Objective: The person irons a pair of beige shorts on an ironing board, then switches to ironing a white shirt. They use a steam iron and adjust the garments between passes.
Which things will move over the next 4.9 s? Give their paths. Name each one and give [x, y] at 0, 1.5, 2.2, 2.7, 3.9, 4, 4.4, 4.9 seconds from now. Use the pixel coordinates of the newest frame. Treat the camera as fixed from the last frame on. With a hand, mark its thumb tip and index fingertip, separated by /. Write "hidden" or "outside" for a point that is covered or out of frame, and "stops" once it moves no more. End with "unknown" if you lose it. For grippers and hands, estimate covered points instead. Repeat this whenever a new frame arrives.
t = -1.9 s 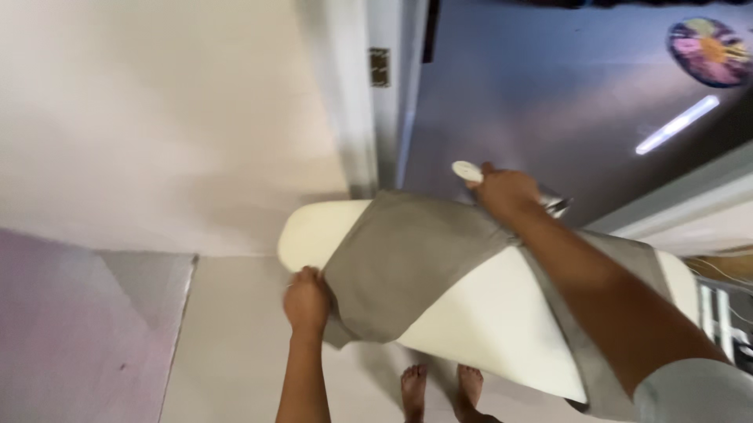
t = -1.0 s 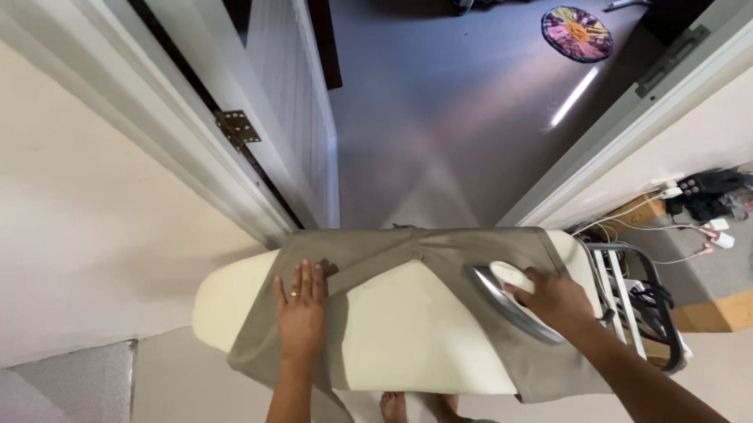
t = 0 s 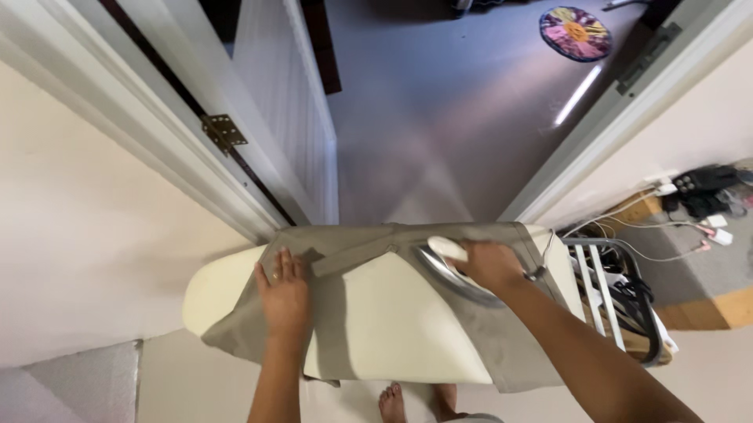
white steam iron: [459, 270] [497, 222] [600, 301] [610, 293] [596, 268] [551, 263] [458, 242] [477, 302]
beige shorts: [394, 239] [470, 232] [459, 243] [478, 234] [455, 228] [447, 229] [441, 213] [437, 234]
left hand: [303, 282]/[303, 254] [448, 296]/[436, 299] [435, 286]/[425, 292] [432, 249]/[423, 259] [438, 335]/[431, 338] [438, 337]/[428, 335] [444, 335]/[439, 335] [449, 332]/[437, 331]
right hand: [446, 265]/[461, 249] [498, 204]/[508, 204] [603, 279]/[613, 279] [517, 264]/[523, 264] [583, 267]/[604, 256] [542, 275]/[563, 264] [442, 250]/[458, 230] [471, 306]/[476, 280]

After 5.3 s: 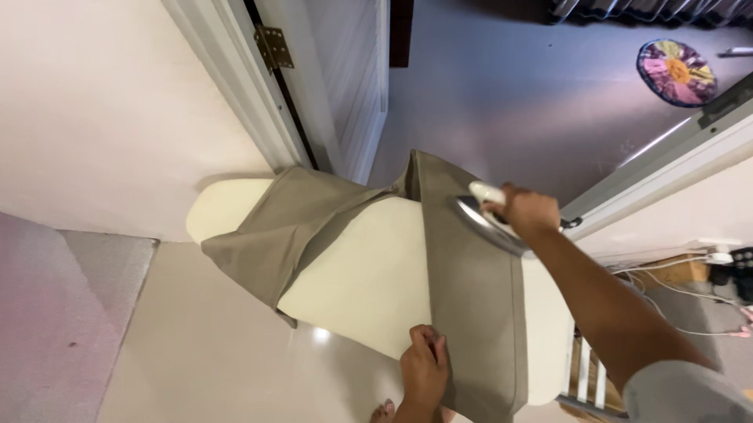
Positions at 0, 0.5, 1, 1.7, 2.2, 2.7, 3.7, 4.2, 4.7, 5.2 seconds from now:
white steam iron: [494, 220] [477, 357] [466, 242] [546, 334] [567, 264] [444, 239] [452, 290] [444, 291] [465, 367] [462, 323]
beige shorts: [441, 229] [429, 251] [429, 251] [449, 227] [431, 223] [429, 198] [425, 235] [419, 235] [423, 241] [417, 245]
left hand: [442, 337]/[429, 331] [380, 333]/[378, 317] [390, 316]/[376, 287] [418, 209]/[408, 207] [401, 150]/[393, 137] [421, 363]/[415, 356] [484, 377]/[487, 367] [485, 392]/[492, 379] [414, 365]/[416, 375] [414, 364]/[411, 374]
right hand: [481, 212]/[506, 198] [471, 363]/[482, 338] [457, 242]/[479, 229] [536, 334]/[544, 306] [563, 271]/[581, 244] [428, 237]/[448, 224] [440, 286]/[462, 268] [437, 288]/[460, 271] [460, 369]/[475, 343] [454, 324]/[475, 300]

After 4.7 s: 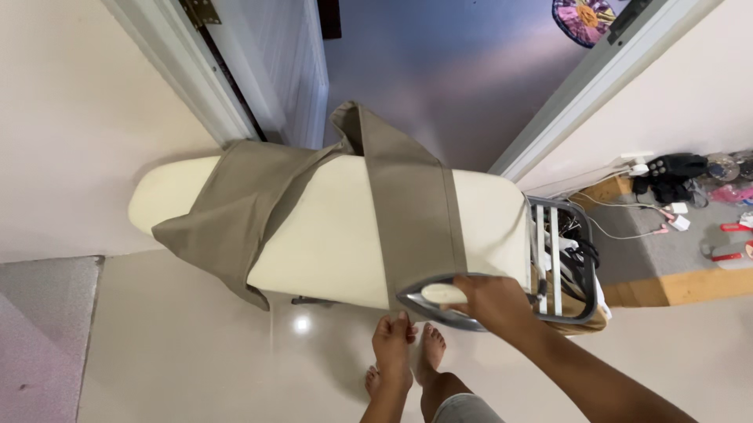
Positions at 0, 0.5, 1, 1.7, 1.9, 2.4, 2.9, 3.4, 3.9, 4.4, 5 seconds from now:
white steam iron: [449, 301] [441, 262] [409, 199] [443, 318] [450, 259] [489, 192] [544, 268] [568, 280] [568, 268] stops
beige shorts: [394, 194] [389, 199] [400, 235] [398, 202] [398, 202] [400, 194] [412, 190] [421, 194] [405, 180] [317, 201] [302, 216]
left hand: [402, 316]/[405, 325] [402, 314]/[400, 324] [398, 323]/[401, 329] [350, 287]/[356, 305] [367, 287]/[366, 296] [440, 321]/[443, 284] [501, 292]/[499, 289] [267, 216]/[263, 213] [244, 190]/[239, 199] [255, 154]/[266, 166] [265, 234]/[259, 241]
right hand: [445, 306]/[455, 280] [433, 266]/[450, 242] [401, 200]/[423, 184] [437, 331]/[446, 307] [445, 260]/[459, 241] [477, 175]/[504, 172] [538, 246]/[560, 242] [542, 253]/[574, 245] [346, 189]/[346, 199] [350, 180]/[366, 173] [334, 215]/[337, 215]

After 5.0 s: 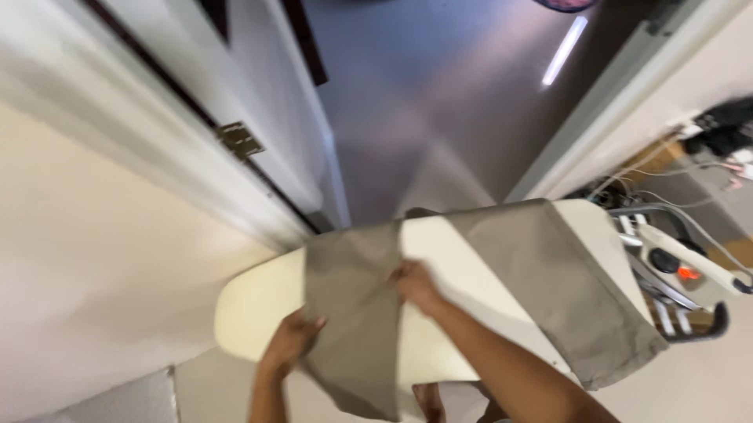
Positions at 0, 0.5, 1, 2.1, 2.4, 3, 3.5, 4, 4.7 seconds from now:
white steam iron: [673, 268] [673, 268] [673, 268] [396, 315] [385, 288] [384, 274] [414, 344] [399, 345] [384, 350]
beige shorts: [356, 282] [370, 292] [387, 294] [359, 258] [398, 309] [397, 311] [385, 289] [373, 292] [376, 293]
left hand: [328, 315]/[321, 321] [341, 301]/[337, 309] [380, 349]/[357, 346] [375, 365]/[381, 373] [395, 374]/[390, 370] [476, 395]/[463, 360] [398, 383]/[402, 391] [400, 389]/[410, 403] [335, 371]/[346, 378]
right hand: [390, 272]/[391, 269] [396, 286]/[405, 261] [492, 326]/[487, 323] [392, 307]/[398, 276] [381, 290]/[389, 261] [378, 270]/[386, 244] [416, 338]/[424, 308] [404, 343]/[409, 312] [393, 343]/[395, 316]

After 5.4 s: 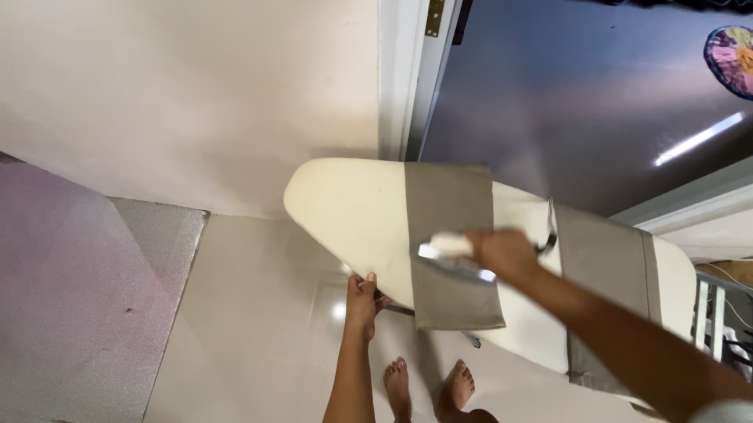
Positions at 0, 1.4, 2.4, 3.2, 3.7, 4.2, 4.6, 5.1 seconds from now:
white steam iron: [459, 256] [452, 147] [674, 344] outside outside outside outside outside
beige shorts: [449, 211] [449, 211] [449, 211] [449, 211] [449, 211] [480, 190] outside [539, 212]
left hand: [371, 274]/[371, 277] [367, 268]/[366, 270] [437, 280]/[416, 257] [486, 310]/[465, 272] [475, 307]/[457, 270] [456, 218]/[461, 203] [546, 246]/[580, 223] [396, 335]/[375, 312]
right hand: [455, 260]/[465, 238] [436, 171]/[456, 156] [558, 304]/[571, 287] [586, 225]/[603, 208] [640, 402]/[640, 371] [711, 311]/[723, 318] [673, 306]/[689, 297] [654, 223]/[675, 216]

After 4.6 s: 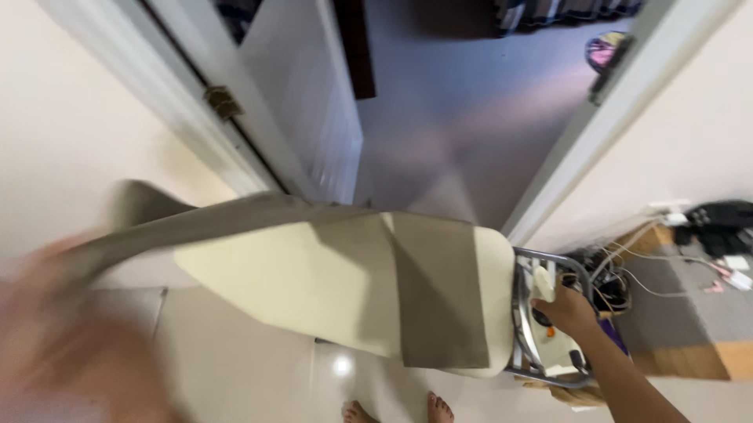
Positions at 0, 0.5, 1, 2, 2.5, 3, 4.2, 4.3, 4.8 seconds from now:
white steam iron: [545, 323] [518, 304] [518, 304] [518, 304] [518, 304] hidden hidden hidden hidden
beige shorts: [412, 247] [354, 238] [356, 225] [361, 253] [250, 291] outside outside outside outside
left hand: [145, 255]/[145, 238] [210, 353]/[197, 337] [274, 352]/[250, 335] [377, 289]/[368, 278] [143, 227]/[141, 214] unknown
right hand: [532, 303]/[551, 293] [489, 232]/[514, 223] [438, 186]/[438, 191] [426, 185]/[427, 183] [315, 206]/[339, 177] outside outside outside outside

